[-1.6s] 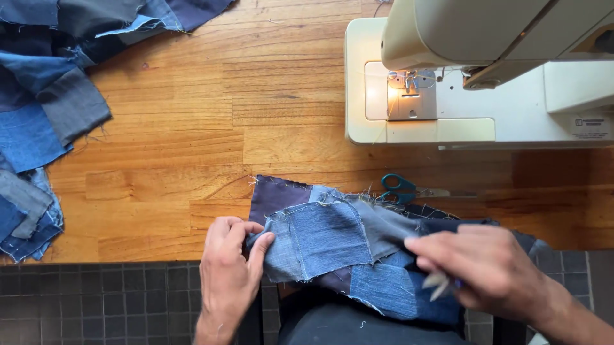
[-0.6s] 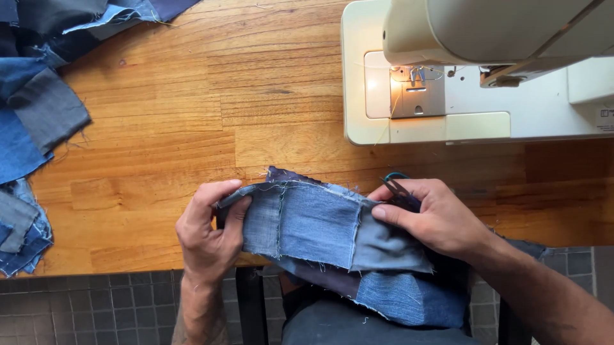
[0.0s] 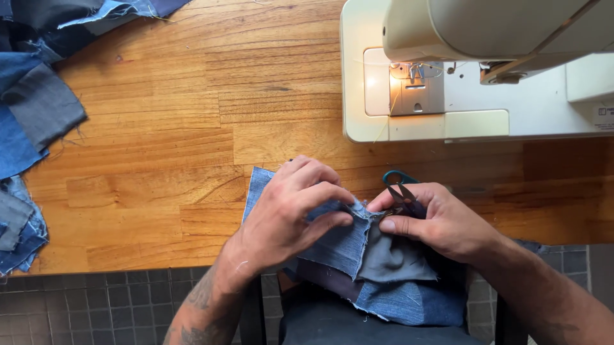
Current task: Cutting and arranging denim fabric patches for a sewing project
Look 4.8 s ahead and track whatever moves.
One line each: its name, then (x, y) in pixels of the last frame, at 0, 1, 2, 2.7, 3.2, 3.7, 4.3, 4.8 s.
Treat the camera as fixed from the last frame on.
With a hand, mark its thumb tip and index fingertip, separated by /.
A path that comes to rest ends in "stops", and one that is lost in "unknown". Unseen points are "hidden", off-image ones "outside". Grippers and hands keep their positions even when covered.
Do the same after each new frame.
denim patchwork panel with tiger applique: (389, 278) (393, 276) (403, 284) (405, 294) (400, 303) (379, 273) (398, 281) (415, 290)
blue thread snips: (408, 200) (413, 203) (424, 211) (413, 244) (401, 247) (391, 249) (432, 239) (436, 224)
small blue denim piece: (331, 241) (318, 218) (350, 249) hidden hidden (343, 258) (353, 236) (367, 259)
left hand: (353, 218)/(349, 202) (290, 179)/(283, 177) (375, 229)/(366, 208) (368, 239)/(370, 246) (370, 248)/(369, 252) (349, 215)/(344, 209) (377, 264)/(371, 242) (390, 273)/(370, 272)
right hand: (380, 228)/(367, 215) (384, 202)/(381, 187) (386, 203)/(380, 198) (431, 248)/(404, 227) (385, 245)/(380, 230) (373, 302)/(387, 237) (406, 243)/(406, 242) (409, 232)/(407, 243)

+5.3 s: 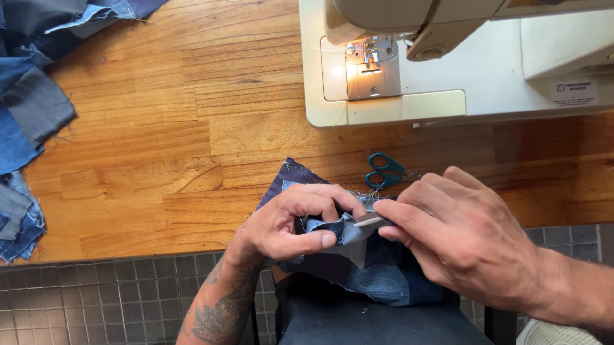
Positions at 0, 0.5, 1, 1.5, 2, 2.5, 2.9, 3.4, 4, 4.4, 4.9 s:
denim patchwork panel with tiger applique: (374, 264) (371, 267) (371, 269) (371, 269) (369, 266) (369, 264) (365, 267) (356, 266) stops
blue thread snips: (374, 218) (362, 221) (361, 221) (358, 221) (388, 205) (398, 202) (394, 203) (354, 218) (346, 220) stops
small blue denim piece: (324, 230) (322, 233) (319, 231) (321, 231) (318, 226) (309, 224) (304, 233) (303, 229) (302, 234) (301, 233) (297, 230)
left hand: (333, 240)/(324, 239) (336, 242)/(328, 240) (335, 239)/(325, 240) (338, 240)/(330, 238) (337, 233)/(339, 229) (341, 219)/(336, 227) (328, 229)/(322, 237) (327, 230)/(314, 237) (330, 235)/(318, 238) (330, 232)/(317, 235) (326, 229)/(316, 231)
right hand: (382, 231)/(381, 208) (367, 226)/(371, 209) (367, 224)/(380, 215) (387, 213)/(362, 201) (352, 218)/(350, 212) (368, 207)/(374, 219) (367, 214)/(366, 220) (368, 220)/(361, 203) (366, 219)/(357, 199) (364, 215)/(353, 196) (364, 207)/(354, 191)

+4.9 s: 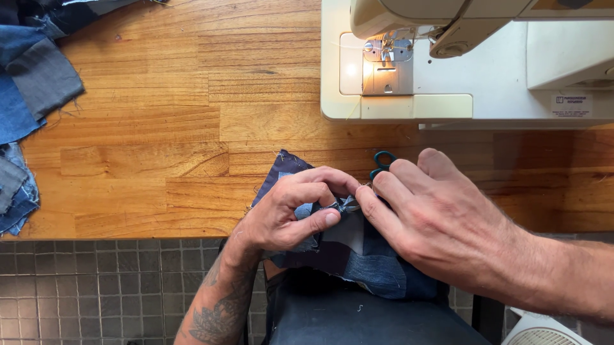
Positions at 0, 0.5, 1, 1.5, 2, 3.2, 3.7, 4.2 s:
denim patchwork panel with tiger applique: (366, 255) (362, 257) (359, 260) (357, 264) (357, 263) (359, 260) stops
blue thread snips: (353, 207) (352, 205) (346, 205) (344, 206) (341, 204) stops
small blue denim piece: (309, 216) (301, 230) (295, 241) (292, 243) (291, 241) (291, 233) (293, 231) (293, 228)
left hand: (338, 215)/(326, 218) (330, 215)/(325, 220) (323, 215)/(316, 221) (318, 211)/(313, 220) (317, 211)/(312, 218) (310, 200)/(306, 209) (312, 198)/(312, 207) (310, 194)/(311, 208)
right hand: (376, 197)/(366, 182) (375, 191)/(374, 191) (366, 192)/(370, 195) (364, 193)/(373, 198) (366, 190)/(367, 193) (366, 183)/(372, 195) (367, 186)/(376, 199) (367, 185)/(376, 199)

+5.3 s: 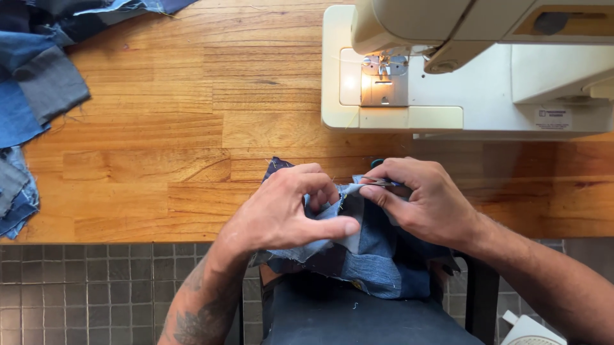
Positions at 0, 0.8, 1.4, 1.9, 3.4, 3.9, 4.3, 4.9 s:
denim patchwork panel with tiger applique: (365, 251) (363, 257) (360, 253) (362, 256) (360, 258) (359, 256) (359, 248) (360, 238)
blue thread snips: (384, 182) (365, 204) (348, 205) (347, 206) (340, 207) (337, 204) (377, 196) (438, 198)
small blue denim piece: (317, 213) (310, 220) (321, 217) (319, 219) (310, 216) (309, 217) (287, 220) (192, 118)
left hand: (354, 226)/(328, 215) (326, 221)/(315, 229) (336, 222)/(318, 226) (333, 224)/(314, 225) (323, 220)/(312, 224) (320, 220)/(311, 224) (301, 194)/(305, 200) (252, 146)/(225, 145)
right hand: (362, 191)/(361, 186) (371, 209)/(368, 187) (366, 193)/(363, 186) (368, 191)/(368, 192) (358, 192)/(361, 195) (358, 189)/(357, 190) (367, 218)/(395, 191) (424, 200)/(427, 197)

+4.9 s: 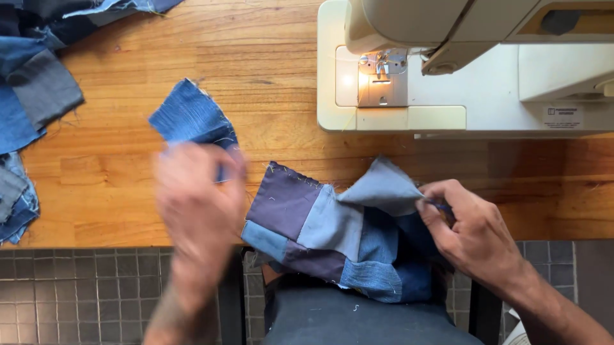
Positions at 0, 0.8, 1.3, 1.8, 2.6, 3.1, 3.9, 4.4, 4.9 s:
denim patchwork panel with tiger applique: (357, 244) (126, 262) (230, 181) (158, 192) (128, 222) (43, 219) (133, 186) (155, 183) (164, 183)
blue thread snips: (436, 203) (418, 280) (348, 177) (335, 200) (286, 266) (313, 243) (354, 209) (345, 230) (367, 239)
small blue denim piece: (195, 120) (195, 120) (195, 120) (195, 120) (195, 120) (163, 140) (353, 218) (370, 188) (401, 201)
right hand: (422, 206)/(426, 202) (380, 263)/(380, 251) (351, 181)/(354, 156) (342, 186)/(338, 176) (289, 243)/(274, 233) (186, 169)/(174, 161) (335, 206)/(330, 188) (322, 239)/(322, 181) (351, 243)/(355, 189)

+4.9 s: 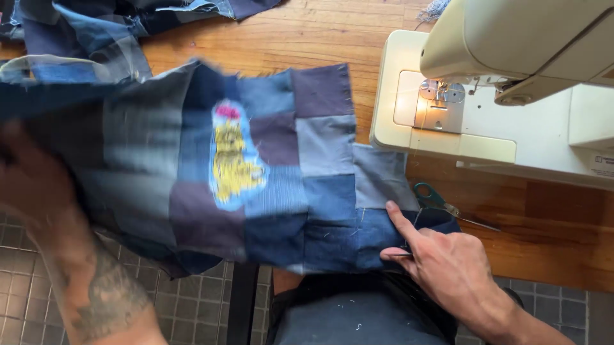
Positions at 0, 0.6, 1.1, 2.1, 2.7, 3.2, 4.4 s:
denim patchwork panel with tiger applique: (216, 168) (224, 163) (219, 160) (215, 155) (207, 175) (211, 191) (191, 196)
blue thread snips: (403, 253) (400, 254) (421, 258) hidden hidden (324, 101) (324, 101)
small blue denim piece: (436, 222) (430, 224) (410, 261) (335, 98) (355, 62) (353, 79) (353, 79)
left hand: (15, 122)/(17, 150) (235, 169)/(191, 129) (290, 179)/(274, 139) (298, 102)/(303, 98) (275, 76)/(282, 78) (287, 128)/(280, 105) (291, 155)/(286, 137)
right hand: (383, 256)/(391, 205) (377, 262)/(385, 204) (395, 259)/(384, 232) (358, 58)/(356, 67) (316, 107)/(310, 79) (306, 143)/(305, 125) (304, 153)/(304, 153)

